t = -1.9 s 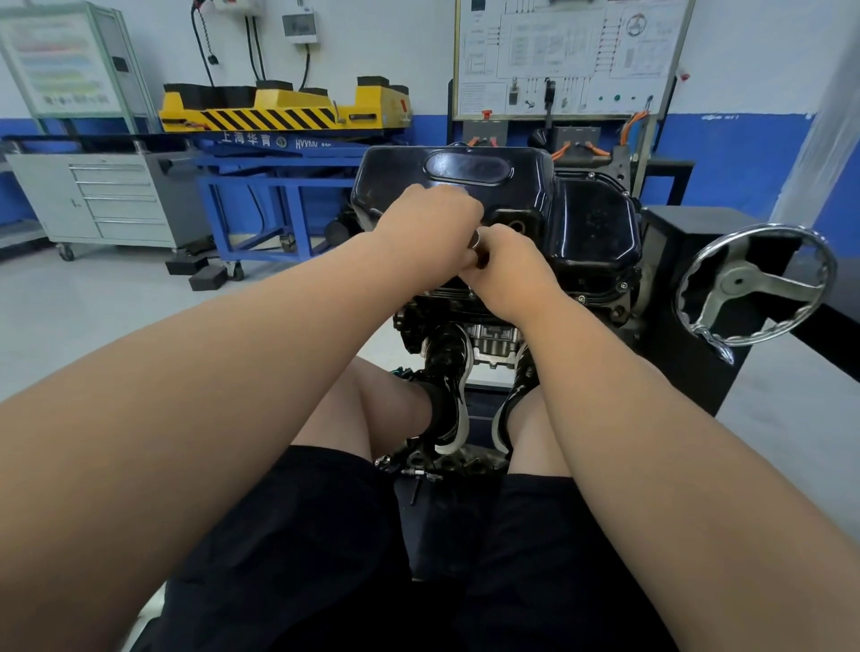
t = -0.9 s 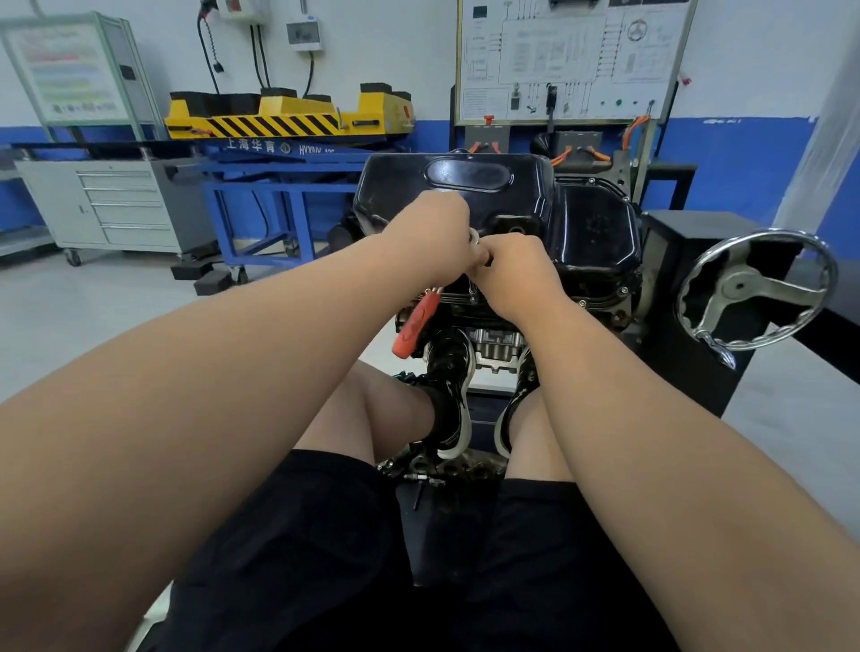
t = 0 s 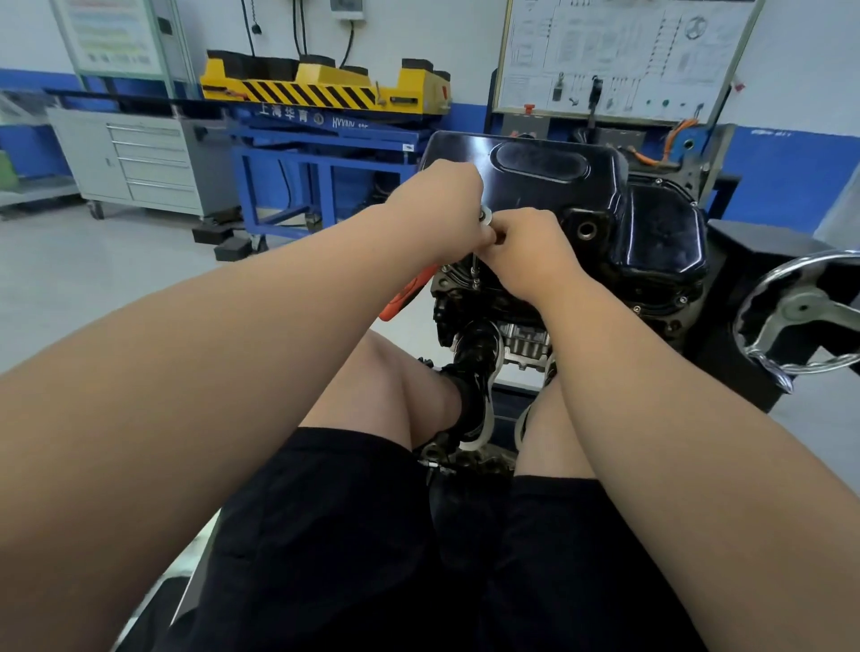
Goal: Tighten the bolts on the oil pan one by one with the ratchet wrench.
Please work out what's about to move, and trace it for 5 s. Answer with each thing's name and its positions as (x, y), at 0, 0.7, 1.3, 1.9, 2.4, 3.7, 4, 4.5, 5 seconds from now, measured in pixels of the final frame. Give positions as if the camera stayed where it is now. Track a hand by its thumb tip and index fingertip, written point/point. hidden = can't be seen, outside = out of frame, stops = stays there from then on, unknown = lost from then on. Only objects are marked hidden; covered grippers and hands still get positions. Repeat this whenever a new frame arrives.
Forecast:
ratchet wrench with red handle: (423, 278) (487, 212) (487, 229) (423, 160) (474, 216) (430, 147) (416, 156) (425, 148) (374, 191)
left hand: (490, 225)/(460, 223) (486, 220)/(462, 221) (470, 219)/(455, 225) (443, 207)/(457, 205) (469, 219)/(452, 215) (470, 207)/(482, 198) (477, 218)/(486, 205) (463, 207)/(473, 199) (472, 212)/(463, 199)
right hand: (482, 240)/(500, 257) (479, 236)/(498, 254) (471, 247)/(480, 252) (468, 237)/(471, 242) (466, 239)/(483, 249) (470, 233)/(475, 238) (471, 242)/(481, 251) (465, 232)/(475, 248) (465, 233)/(475, 248)

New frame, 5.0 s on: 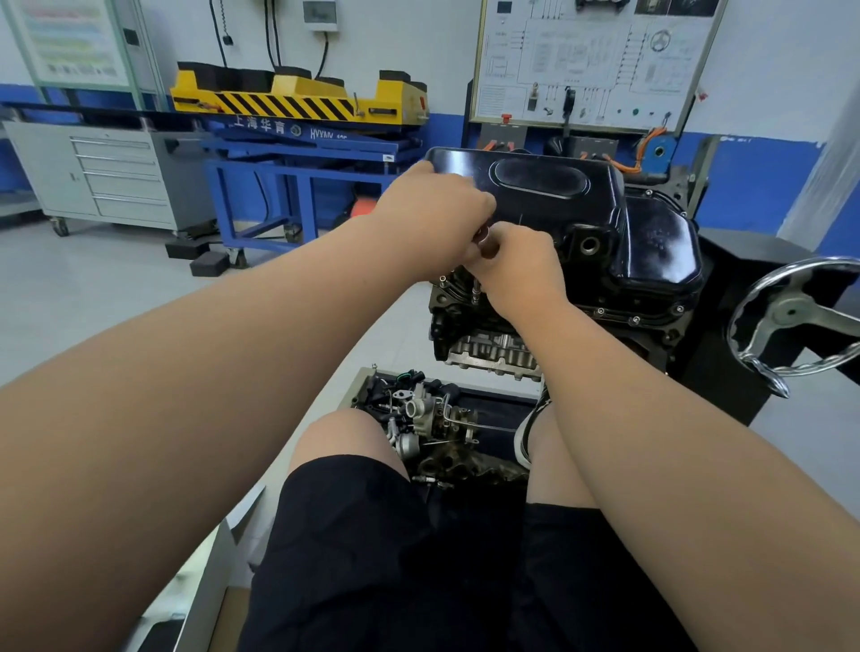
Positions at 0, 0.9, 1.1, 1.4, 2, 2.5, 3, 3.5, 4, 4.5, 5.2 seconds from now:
ratchet wrench with red handle: (376, 212) (476, 230) (483, 240) (483, 232) (493, 243) (382, 230) (439, 179) (390, 214) (381, 229) (385, 213) (491, 251)
left hand: (478, 232)/(467, 218) (476, 233)/(467, 220) (480, 234)/(468, 231) (484, 236)/(468, 221) (489, 236)/(501, 212) (479, 232)/(468, 241) (472, 241)/(475, 239) (477, 241)/(478, 241) (490, 243)/(484, 238) (468, 238)/(475, 237) (492, 249)/(477, 241)
right hand: (469, 252)/(480, 267) (468, 250)/(479, 268) (470, 253)/(481, 255) (478, 252)/(487, 265) (481, 261)/(486, 271) (480, 262)/(492, 277) (483, 260)/(494, 276) (487, 264)/(492, 273) (491, 265)/(499, 279) (474, 264)/(476, 268) (485, 263)/(492, 263)

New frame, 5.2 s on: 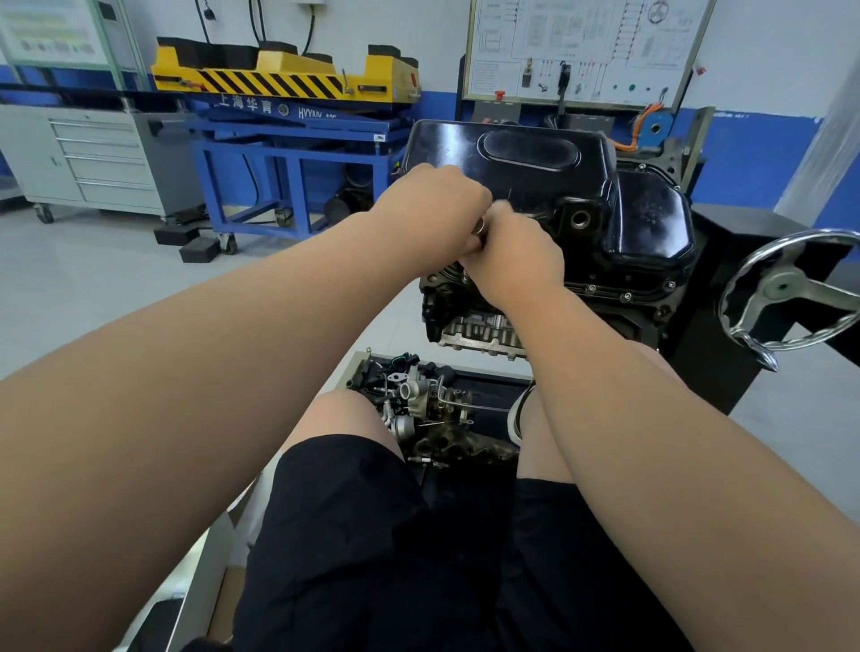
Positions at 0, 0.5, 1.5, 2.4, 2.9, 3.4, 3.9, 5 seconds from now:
ratchet wrench with red handle: (480, 226) (415, 292) (527, 264) (461, 209) (411, 180) (400, 184) (468, 243) (419, 263)
metal socket extension bar: hidden hidden (460, 240) (460, 232) (434, 237) (422, 243) hidden hidden
left hand: (480, 223)/(465, 215) (482, 223)/(448, 229) (452, 192)/(479, 221) (442, 214)/(472, 220) (436, 221)/(432, 236) (419, 213)/(410, 233) (418, 218)/(409, 238) (406, 230)/(405, 234)
right hand: (474, 239)/(482, 239) (469, 242)/(478, 254) (463, 215)/(487, 206) (459, 207)/(483, 206) (426, 163)/(442, 159) (419, 166)/(433, 167) (406, 176)/(431, 171) (394, 185)/(434, 181)

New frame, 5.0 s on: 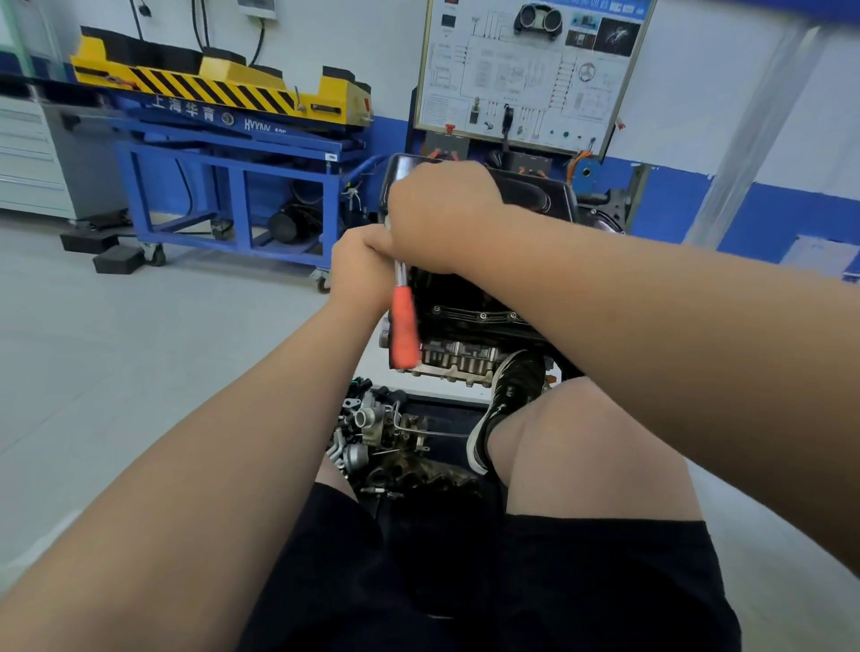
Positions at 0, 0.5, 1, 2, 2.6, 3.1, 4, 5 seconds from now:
ratchet wrench with red handle: (402, 298) (450, 275) (396, 222) (392, 227) (419, 296) (424, 305) (446, 291) (421, 184)
left hand: (384, 262)/(385, 267) (392, 249)/(395, 261) (410, 249)/(408, 260) (402, 249)/(392, 260) (397, 254)/(397, 264) (388, 265)/(397, 273) (382, 262)/(386, 274) (411, 251)/(410, 256)
right hand: (379, 219)/(421, 219) (391, 222)/(420, 217) (407, 212)/(420, 216) (402, 213)/(423, 220) (383, 224)/(425, 213) (385, 235)/(428, 218) (387, 228)/(391, 202) (407, 217)/(406, 209)

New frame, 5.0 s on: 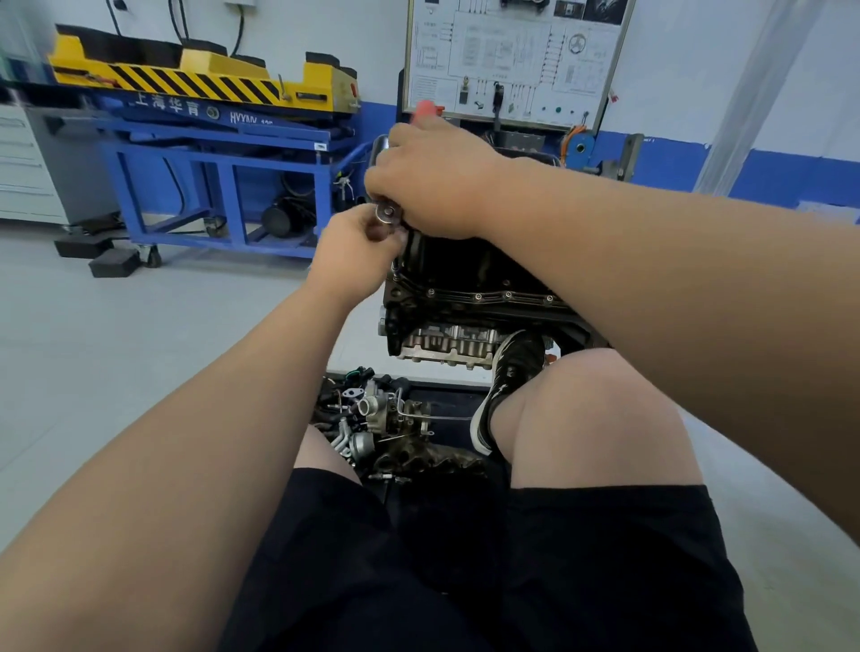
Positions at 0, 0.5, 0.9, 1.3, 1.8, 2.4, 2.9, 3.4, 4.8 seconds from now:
ratchet wrench with red handle: (406, 164) (371, 215) (371, 218) (363, 221) (396, 289) (440, 184) (405, 168) (436, 185) (396, 209)
left hand: (400, 234)/(400, 238) (385, 236)/(377, 245) (382, 238)/(376, 245) (366, 245)/(367, 252) (366, 245)/(373, 248) (396, 239)/(394, 249) (397, 237)/(389, 234) (393, 240)/(391, 253) (408, 235)/(394, 253)
right hand: (393, 199)/(392, 191) (388, 193)/(410, 199) (387, 192)/(407, 199) (376, 192)/(392, 201) (376, 210)/(401, 207) (396, 195)/(415, 205) (395, 196)/(405, 206) (393, 207)/(407, 208) (393, 212)/(410, 192)

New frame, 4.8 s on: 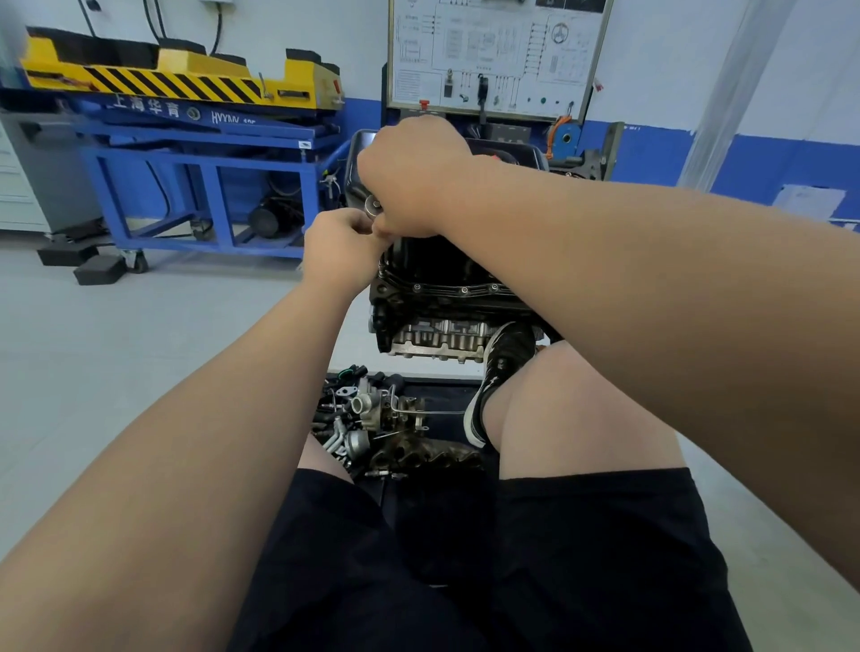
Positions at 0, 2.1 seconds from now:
ratchet wrench with red handle: (375, 204) outside
metal socket extension bar: (375, 231) outside
left hand: (390, 230)/(375, 248) outside
right hand: (371, 208)/(388, 186) outside

